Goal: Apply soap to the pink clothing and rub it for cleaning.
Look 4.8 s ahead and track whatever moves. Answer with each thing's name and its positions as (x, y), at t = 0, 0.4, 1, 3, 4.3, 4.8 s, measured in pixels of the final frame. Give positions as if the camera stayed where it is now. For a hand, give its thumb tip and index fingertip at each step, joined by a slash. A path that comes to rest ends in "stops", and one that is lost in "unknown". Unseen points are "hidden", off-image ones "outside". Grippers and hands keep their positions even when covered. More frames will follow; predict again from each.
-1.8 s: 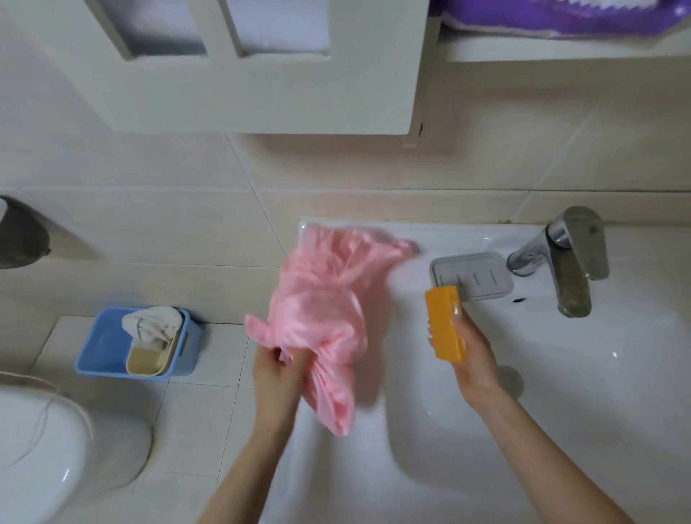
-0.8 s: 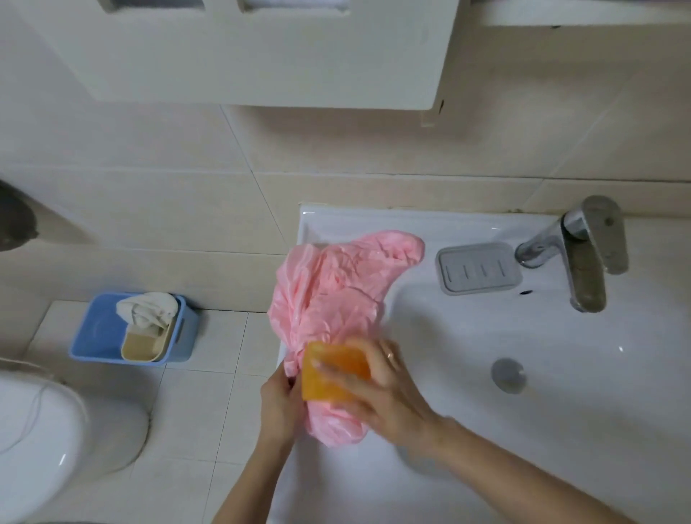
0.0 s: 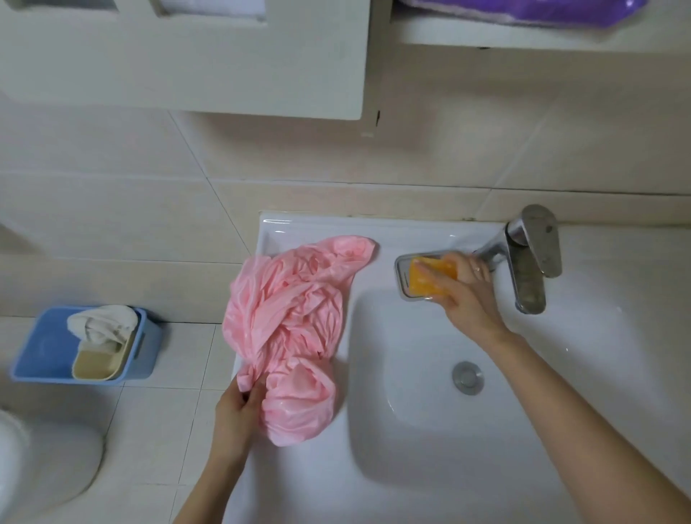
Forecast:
pink satin garment: (294, 330) (294, 330) (292, 354) (303, 344) hidden (280, 376)
orange soap bar: (435, 277) (435, 263) stops
left hand: (266, 378)/(267, 385) (272, 373)/(268, 386) (278, 434)/(294, 368) (311, 398)/(292, 362) unknown
right hand: (432, 292)/(420, 258) (424, 288)/(413, 254) (281, 301)/(281, 282) (304, 284)/(296, 275) unknown

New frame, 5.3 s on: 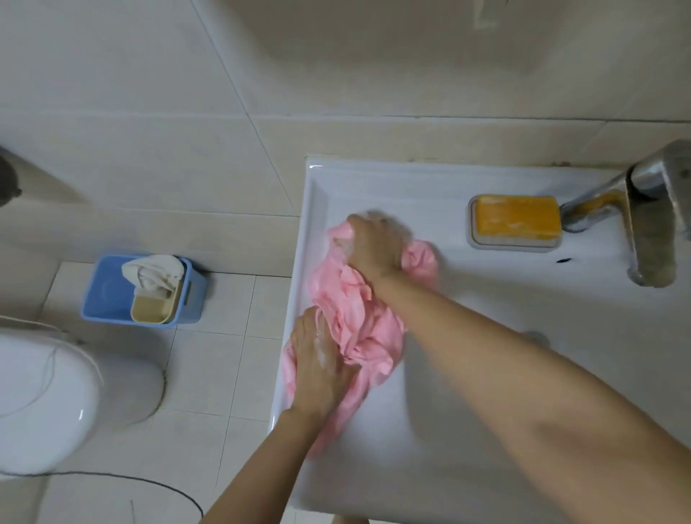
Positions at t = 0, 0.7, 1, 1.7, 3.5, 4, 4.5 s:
pink satin garment: (354, 316) (361, 328) (363, 331) (366, 329) (364, 319) (358, 322) (363, 323)
left hand: (358, 347)/(329, 308) (353, 354)/(346, 328) (363, 358)/(337, 313) (343, 356)/(344, 340) (358, 356)/(320, 326) (357, 362)/(328, 323) (353, 358)/(332, 340)
right hand: (349, 236)/(352, 226) (350, 264)/(342, 247) (336, 331)/(338, 317) (337, 284)/(335, 229) unknown

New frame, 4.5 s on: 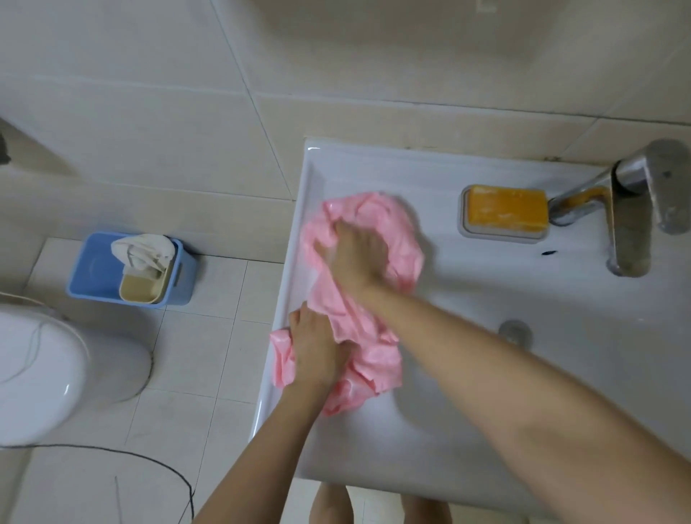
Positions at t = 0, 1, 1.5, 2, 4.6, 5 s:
pink satin garment: (354, 305) (354, 330) (339, 336) (349, 332) (351, 298) (350, 293)
left hand: (342, 338)/(322, 321) (396, 362)/(350, 300) (341, 343)/(324, 286) (342, 304)/(337, 294) (362, 273)/(321, 245) (319, 265)/(291, 219)
right hand: (315, 247)/(321, 256) (354, 239)/(369, 218) (347, 289)/(345, 275) (349, 244)/(352, 241) (370, 220)/(359, 226) (494, 231)/(503, 195)

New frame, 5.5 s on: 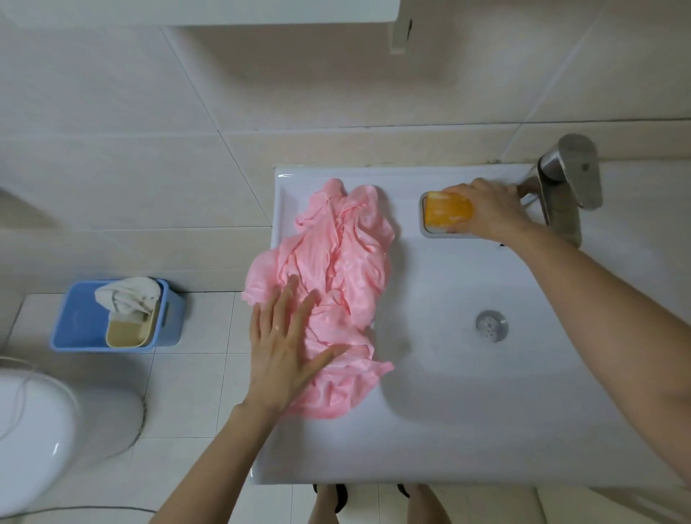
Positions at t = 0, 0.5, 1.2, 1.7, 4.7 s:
pink satin garment: (329, 297) (328, 297) (328, 294) (332, 291) (344, 312)
orange soap bar: (456, 210) (463, 182) (319, 221) (459, 218) (463, 213)
left hand: (341, 345)/(314, 295) (320, 333)/(307, 302) (307, 336)/(298, 307) (309, 338)/(298, 311) (379, 319)/(317, 265)
right hand: (445, 228)/(445, 191) (456, 197)/(458, 168) (303, 235)/(313, 209) (466, 240)/(446, 213) (348, 302)/(332, 307)

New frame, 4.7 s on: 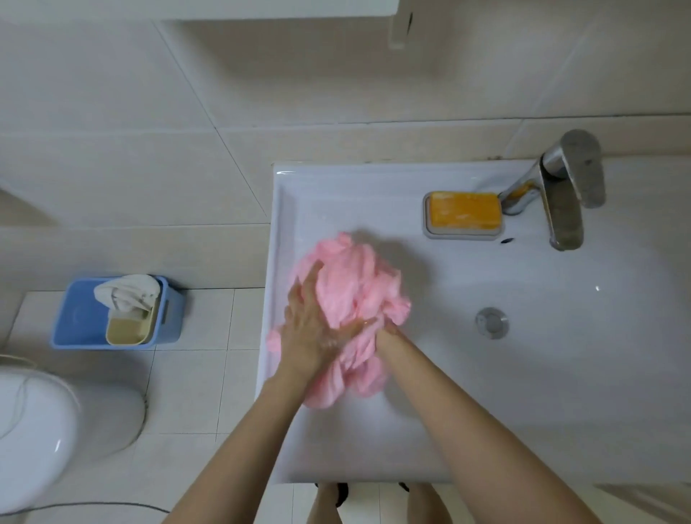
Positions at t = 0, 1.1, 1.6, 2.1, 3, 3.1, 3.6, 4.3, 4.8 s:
pink satin garment: (343, 311) (326, 303) (328, 334) (332, 329) (342, 332) (343, 322) (347, 315) (351, 326) (354, 329)
left hand: (379, 320)/(316, 264) (352, 367)/(326, 318) (339, 352)/(315, 328) (332, 332)/(329, 328) (324, 351)/(319, 314) (321, 329)/(322, 315) (343, 335)/(317, 320) (341, 343)/(322, 316) (336, 334)/(329, 333)
right hand: (348, 301)/(331, 306) (311, 280)/(335, 245) (332, 307)/(338, 293) (335, 287)/(333, 268) (321, 343)/(321, 329) (328, 281)/(326, 271) (332, 261)/(333, 249) (360, 274)/(350, 246) (348, 283)/(355, 276)

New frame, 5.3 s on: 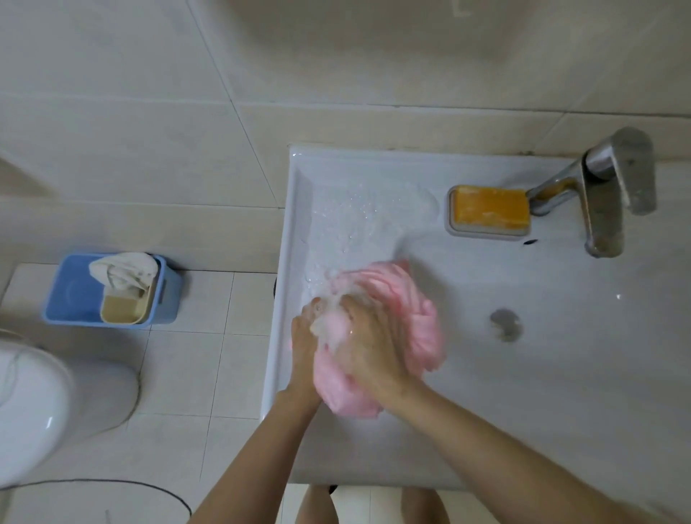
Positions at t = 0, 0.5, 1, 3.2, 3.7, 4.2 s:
left hand: (349, 332)/(341, 315) (330, 327)/(323, 309) (335, 330)/(337, 325) unknown
right hand: (354, 305)/(337, 285) (359, 309)/(345, 299) (367, 291)/(361, 286) unknown

